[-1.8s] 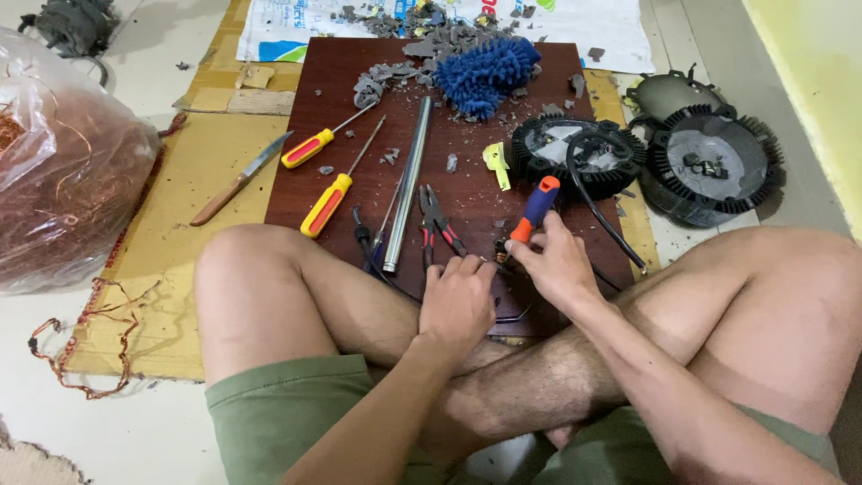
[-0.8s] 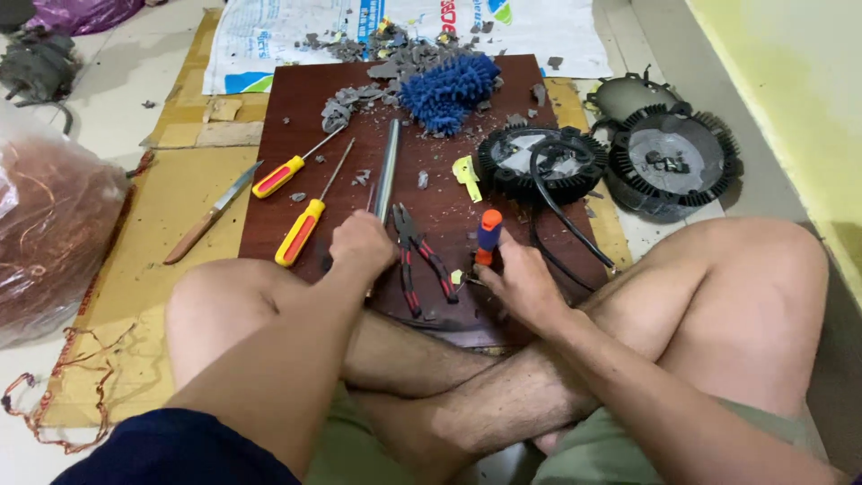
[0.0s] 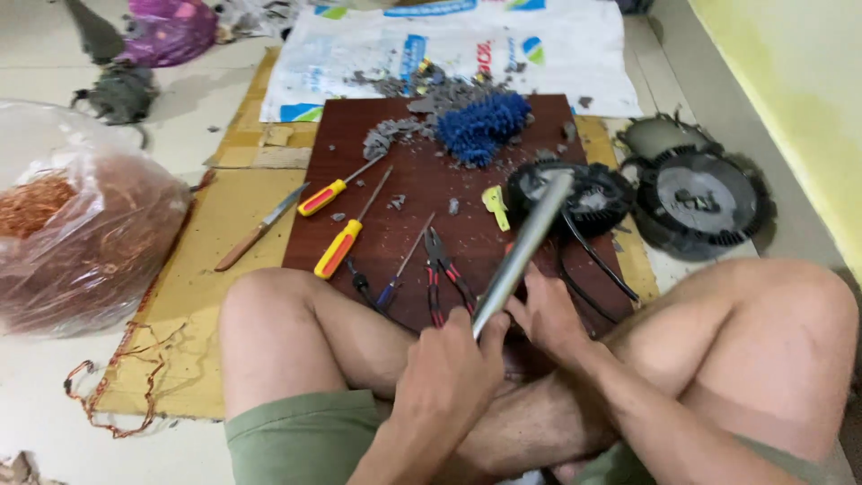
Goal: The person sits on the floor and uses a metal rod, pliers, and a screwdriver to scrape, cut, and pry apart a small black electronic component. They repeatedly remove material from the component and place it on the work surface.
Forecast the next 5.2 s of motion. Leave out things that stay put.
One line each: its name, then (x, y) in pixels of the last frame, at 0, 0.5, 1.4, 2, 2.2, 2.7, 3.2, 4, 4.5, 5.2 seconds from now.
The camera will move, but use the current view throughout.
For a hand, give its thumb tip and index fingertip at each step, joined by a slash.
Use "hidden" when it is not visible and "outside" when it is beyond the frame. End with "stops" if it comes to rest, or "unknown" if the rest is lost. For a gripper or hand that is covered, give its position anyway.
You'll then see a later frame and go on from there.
shiny metal rod: (517, 259) (514, 183) (524, 241) (425, 229) (425, 236) (428, 233) (425, 240) stops
blue and orange screwdriver: (512, 253) (514, 273) (518, 272) (520, 272) (522, 289) (506, 326) stops
small black component with copper coil: hidden hidden hidden (492, 276) (492, 276) (495, 273) (482, 292) (475, 296) stops
left hand: (502, 320)/(469, 339) (498, 261)/(466, 288) (507, 315)/(483, 323) (424, 271)/(409, 295) (422, 266)/(408, 282) (417, 274)/(407, 253) (487, 302)/(479, 288) (481, 304)/(467, 299) (475, 307)/(461, 278) (478, 296)/(467, 286)
right hand: (502, 295)/(510, 248) (501, 293)/(516, 273) (491, 300)/(512, 273) (553, 268)/(557, 269) (552, 283)/(554, 283) (505, 292)/(500, 264) (486, 276)/(481, 284) (483, 280)/(480, 292) (485, 277)/(489, 289) (481, 277)/(477, 277)

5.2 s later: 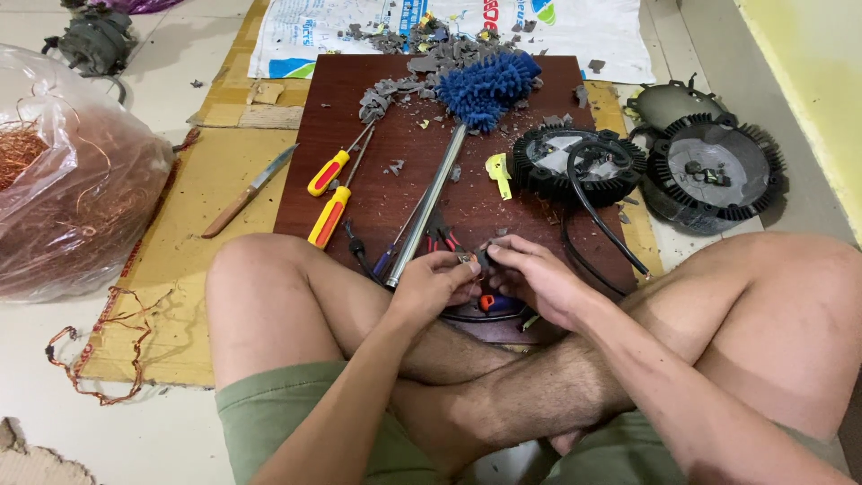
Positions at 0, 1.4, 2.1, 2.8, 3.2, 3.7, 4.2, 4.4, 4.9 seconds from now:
shiny metal rod: (427, 206) (427, 206) (427, 206) (447, 169) (480, 141) (457, 111) (411, 174) (408, 172) (427, 191)
small black component with copper coil: (478, 263) (491, 264) (508, 242) (478, 183) (480, 200) stops
black core fragment with yellow tape: hidden hidden hidden hidden hidden (501, 193) (490, 188) (493, 193) (485, 210)
left hand: (482, 266)/(470, 257) (488, 272)/(475, 270) (470, 272)/(462, 266) (440, 204)/(417, 228) (474, 193)/(452, 221) (454, 163)/(433, 192) (412, 205)/(394, 213) (400, 224)/(387, 209) (441, 250)/(431, 240)
right hand: (486, 247)/(482, 247) (489, 242)/(493, 254) (517, 224)/(520, 230) (484, 181)/(490, 189) (525, 222)/(527, 219) (527, 219)/(521, 217) (491, 204)/(493, 183) (496, 209)/(501, 199) (481, 224)/(484, 204)

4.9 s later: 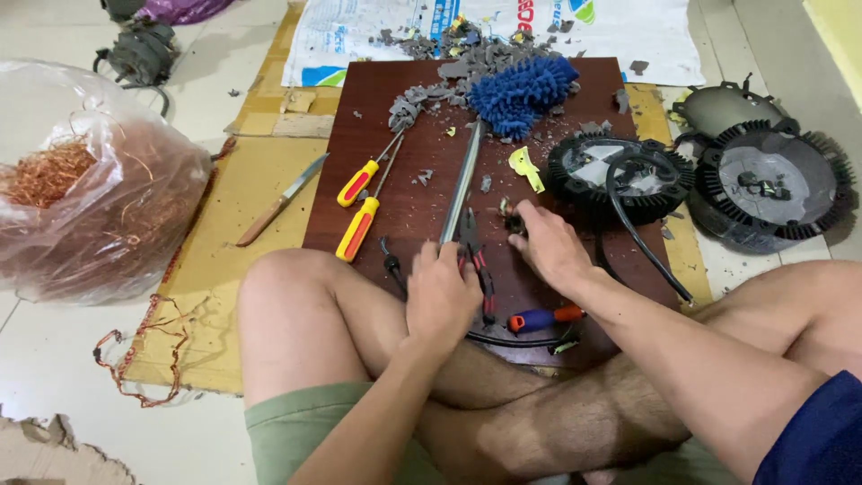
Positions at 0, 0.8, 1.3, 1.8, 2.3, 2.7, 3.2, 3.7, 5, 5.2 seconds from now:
small black component with copper coil: (506, 209) (506, 209) (506, 209) (506, 209) (506, 209) (506, 209) (506, 209) (512, 214) (499, 270) (502, 268)
black core fragment with yellow tape: (516, 225) (504, 297) (496, 305) (490, 280) (497, 285) (510, 298) (624, 263) (782, 214) stops
left hand: (469, 269)/(460, 258) (496, 294)/(498, 279) (493, 295)/(498, 289) (483, 284)/(486, 267) (503, 301)/(496, 270) (509, 304)/(499, 271) (495, 277)/(490, 267) (482, 275)/(479, 267) stops
right hand: (512, 241)/(515, 219) (510, 296)/(508, 279) (510, 303)/(506, 296) (528, 287)/(523, 284) (525, 281)/(524, 286) (517, 292)/(512, 292) (703, 146)/(652, 164) (513, 235)/(506, 207) (513, 270)/(508, 269) (515, 268)/(509, 268)

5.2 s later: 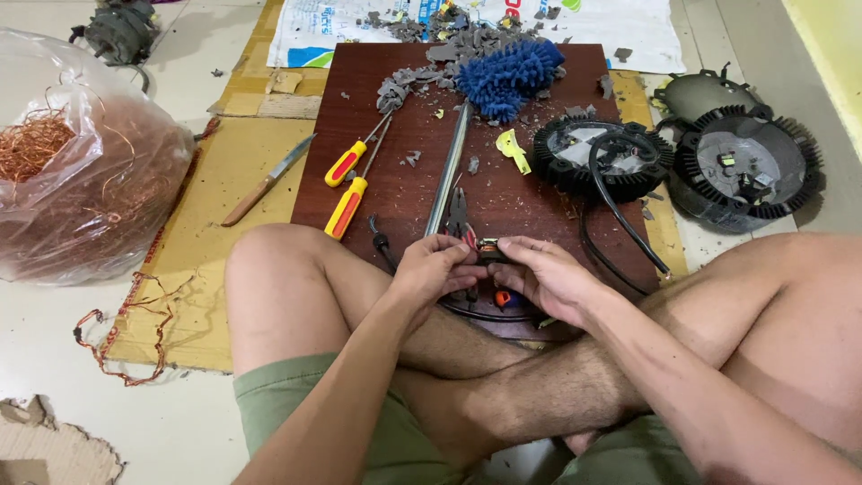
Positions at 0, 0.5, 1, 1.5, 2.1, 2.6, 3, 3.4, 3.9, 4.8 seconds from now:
small black component with copper coil: (489, 249) (491, 252) (490, 252) (496, 254) (493, 266) (489, 270) (489, 274) (485, 261) (487, 259) (486, 268)
left hand: (468, 247)/(467, 246) (485, 261)/(479, 242) (481, 260)/(479, 243) (482, 264)/(483, 244) (485, 265)/(482, 260) (481, 267)/(490, 258) (483, 274)/(484, 265) (484, 278)/(480, 248) (484, 268)/(486, 244) (477, 267)/(477, 261)
right hand: (502, 243)/(496, 244) (502, 252)/(492, 245) (501, 229)/(491, 241) (504, 254)/(494, 255) (517, 231)/(503, 265) (492, 248)/(496, 272) (485, 252)/(490, 267) (491, 255)/(478, 247) (496, 252)/(487, 248) (485, 256)/(487, 258)

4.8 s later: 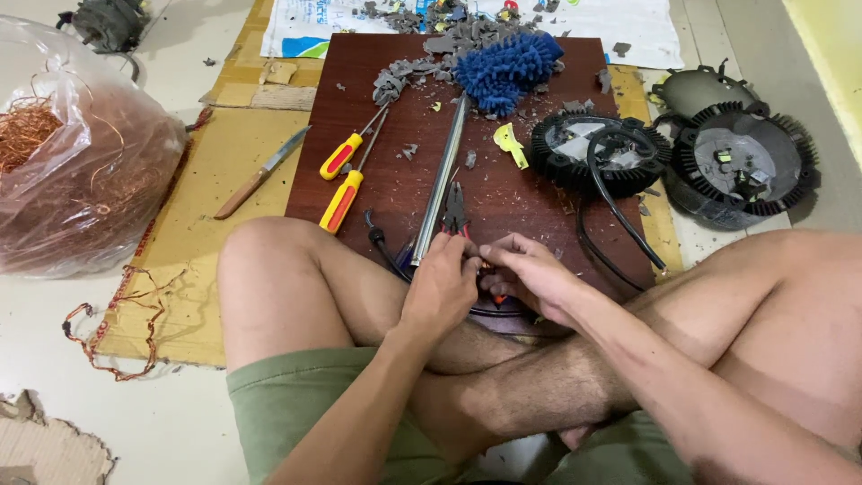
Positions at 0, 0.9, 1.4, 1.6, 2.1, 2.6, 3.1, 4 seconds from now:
red and black pliers: (455, 222) (455, 222) (455, 222) (457, 227) (460, 223) (490, 215) (481, 237) (391, 163)
small black component with copper coil: (482, 263) (487, 255) (517, 237) (535, 241) (548, 231) (543, 231) (538, 237) (557, 258)
left hand: (473, 262)/(473, 256) (475, 261)/(477, 251) (474, 268)/(474, 263) (482, 292)/(470, 278) (455, 238)/(439, 225) (468, 235)/(466, 230) (454, 260)/(465, 232) (386, 179)/(374, 184)
right hand: (480, 251)/(483, 253) (490, 237)/(495, 248) (511, 230)/(510, 221) (526, 230)/(537, 227) (540, 233)/(545, 212) (540, 225)/(543, 222) (528, 235)/(534, 224) (550, 246)/(547, 244)

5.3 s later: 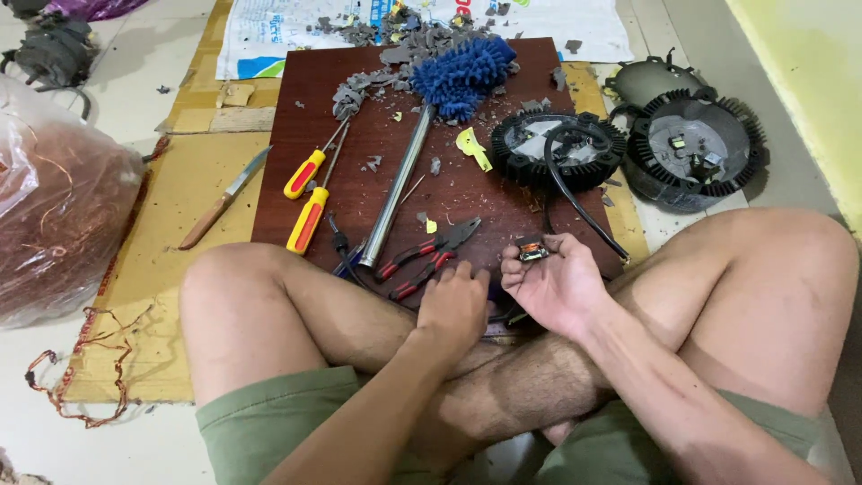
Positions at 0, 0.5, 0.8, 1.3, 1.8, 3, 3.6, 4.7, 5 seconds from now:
red and black pliers: (434, 252) (434, 252) (434, 252) (434, 252) (434, 252) (426, 196) (418, 217) (427, 228) (434, 237)
blue and orange screwdriver: (497, 290) (484, 271) (469, 261) (454, 270) stops
small black component with copper coil: (532, 249) (522, 248) (502, 228) (479, 222) (469, 208) (508, 315) (459, 216) (461, 217) (469, 214)
left hand: (489, 308)/(480, 286) (475, 287)/(455, 273) (447, 271)/(428, 261) (402, 230)/(378, 209) (422, 266)/(410, 250) (417, 228)/(403, 224) (418, 254)/(404, 240) (428, 267)/(407, 249) (431, 273)/(411, 254)
right hand: (542, 238)/(517, 243) (534, 232)/(519, 252) (507, 197)/(501, 233) (479, 197)/(489, 208) (485, 201)/(485, 205) (519, 214)/(517, 211) (462, 218)/(454, 199) (466, 232)/(474, 210) (461, 232)/(467, 205)

